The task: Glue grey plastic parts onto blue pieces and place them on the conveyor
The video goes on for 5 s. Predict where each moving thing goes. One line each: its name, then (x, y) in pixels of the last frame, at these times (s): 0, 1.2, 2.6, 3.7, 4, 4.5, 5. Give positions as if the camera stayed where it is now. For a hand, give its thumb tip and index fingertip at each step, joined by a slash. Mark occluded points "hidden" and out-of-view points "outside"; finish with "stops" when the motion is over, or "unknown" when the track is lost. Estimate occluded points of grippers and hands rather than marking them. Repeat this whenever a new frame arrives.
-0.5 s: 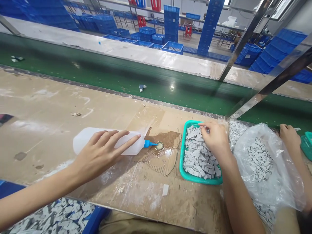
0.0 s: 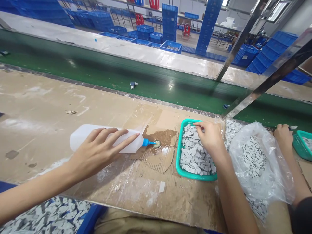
white glue bottle with blue nozzle: (108, 140) (220, 106) (221, 113) stops
blue plastic piece with white tip: (226, 106) hidden (196, 98) (134, 115) (137, 114) (132, 116) (137, 116)
small grey plastic part: hidden outside (184, 130) (156, 138) (151, 143) stops
left hand: (121, 146)/(138, 135) (224, 115)/(221, 98) (198, 103)/(201, 100) (133, 115)/(134, 114) (130, 113)/(138, 112) (131, 114)/(133, 116) (135, 116)/(140, 117)
right hand: (198, 126)/(191, 126) outside (187, 133)/(183, 132) (157, 142)/(157, 139) (153, 146)/(150, 143) (153, 148)/(151, 144) (154, 148)/(151, 144)

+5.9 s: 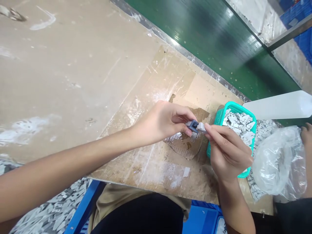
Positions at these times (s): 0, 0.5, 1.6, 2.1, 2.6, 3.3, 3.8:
blue plastic piece with white tip: (193, 126) (193, 127) (173, 97) hidden hidden hidden hidden
small grey plastic part: (201, 127) (196, 125) (183, 88) hidden hidden hidden hidden
left hand: (191, 130)/(197, 127) (192, 131)/(200, 129) (176, 105)/(182, 87) unknown
right hand: (212, 135)/(207, 127) (209, 135)/(196, 126) (252, 124)/(240, 115) (222, 126)/(220, 124) outside outside outside

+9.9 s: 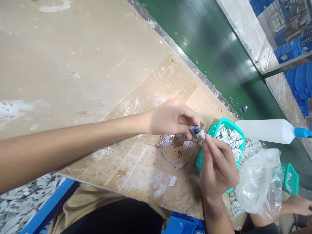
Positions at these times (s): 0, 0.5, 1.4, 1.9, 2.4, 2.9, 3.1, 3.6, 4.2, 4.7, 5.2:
blue plastic piece with white tip: (195, 132) (196, 132) (184, 106) (190, 51) (173, 21) stops
blue plastic piece with white tip: (244, 109) (244, 109) (244, 109) (244, 109) (244, 109) (254, 84) (259, 105) (195, 108) (167, 98) (164, 106) (170, 115)
small grey plastic part: (202, 135) (198, 130) (193, 99) (202, 50) hidden hidden hidden hidden hidden hidden hidden
small grey plastic part: hidden hidden hidden hidden (240, 132) (281, 145) (260, 147) (213, 153) (186, 134) (179, 134) (178, 135)
left hand: (194, 136)/(201, 134) (196, 140)/(200, 134) (186, 108)/(192, 99) (202, 55)/(198, 49) (215, 59)/(223, 45) (226, 85)/(230, 84) (224, 92)/(230, 86) (176, 107)/(178, 103) (179, 99)/(178, 103) (176, 117)/(177, 109) (176, 125)/(183, 117)
right hand: (208, 147)/(209, 138) (204, 146)/(203, 133) (264, 147)/(255, 134) (227, 138)/(223, 133) (243, 132)/(237, 127) (300, 154)/(274, 141) (274, 158)/(253, 135) (211, 160)/(207, 147) (187, 141)/(187, 132) (183, 142)/(181, 136) (182, 143)/(178, 137)

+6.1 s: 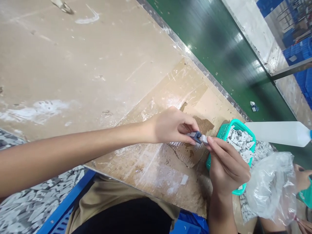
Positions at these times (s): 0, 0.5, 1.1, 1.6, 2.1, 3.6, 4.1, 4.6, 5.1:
blue plastic piece with white tip: (196, 137) (204, 139) (217, 137) (201, 115) hidden outside stops
blue plastic piece with white tip: (254, 106) (254, 106) (254, 106) (254, 106) (254, 106) (202, 108) (204, 93) (208, 95) (200, 114)
small grey plastic part: (204, 139) (200, 136) (205, 124) (197, 104) hidden hidden hidden hidden hidden
small grey plastic part: hidden hidden hidden hidden hidden (223, 141) (196, 132) (191, 132) (210, 133)
left hand: (196, 145)/(200, 139) (199, 149)/(202, 143) (204, 135)/(207, 122) (194, 112)/(198, 104) unknown
right hand: (214, 146)/(211, 141) (208, 146)/(204, 138) (244, 145)/(246, 128) (254, 140)/(249, 130) (230, 139)/(226, 134) (226, 146)/(219, 137) (200, 141)/(196, 134) (198, 142)/(191, 133) (212, 142)/(214, 133)

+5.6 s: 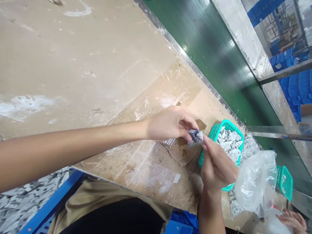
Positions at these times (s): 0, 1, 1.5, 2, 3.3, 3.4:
blue plastic piece with white tip: (194, 135) (184, 116) (163, 68) (185, 42) stops
small grey plastic part: (200, 136) (201, 112) (178, 63) hidden hidden hidden
small grey plastic part: hidden hidden hidden (228, 146) (186, 133) (186, 133)
left hand: (191, 139)/(200, 139) (196, 119)/(199, 110) (171, 70)/(177, 63) (200, 62)/(205, 45) (198, 60)/(203, 51) (197, 61)/(203, 51)
right hand: (205, 146)/(206, 140) (256, 151)/(258, 139) (282, 136)/(279, 131) (233, 142)/(230, 141) (189, 140)/(186, 133) (189, 140)/(185, 133)

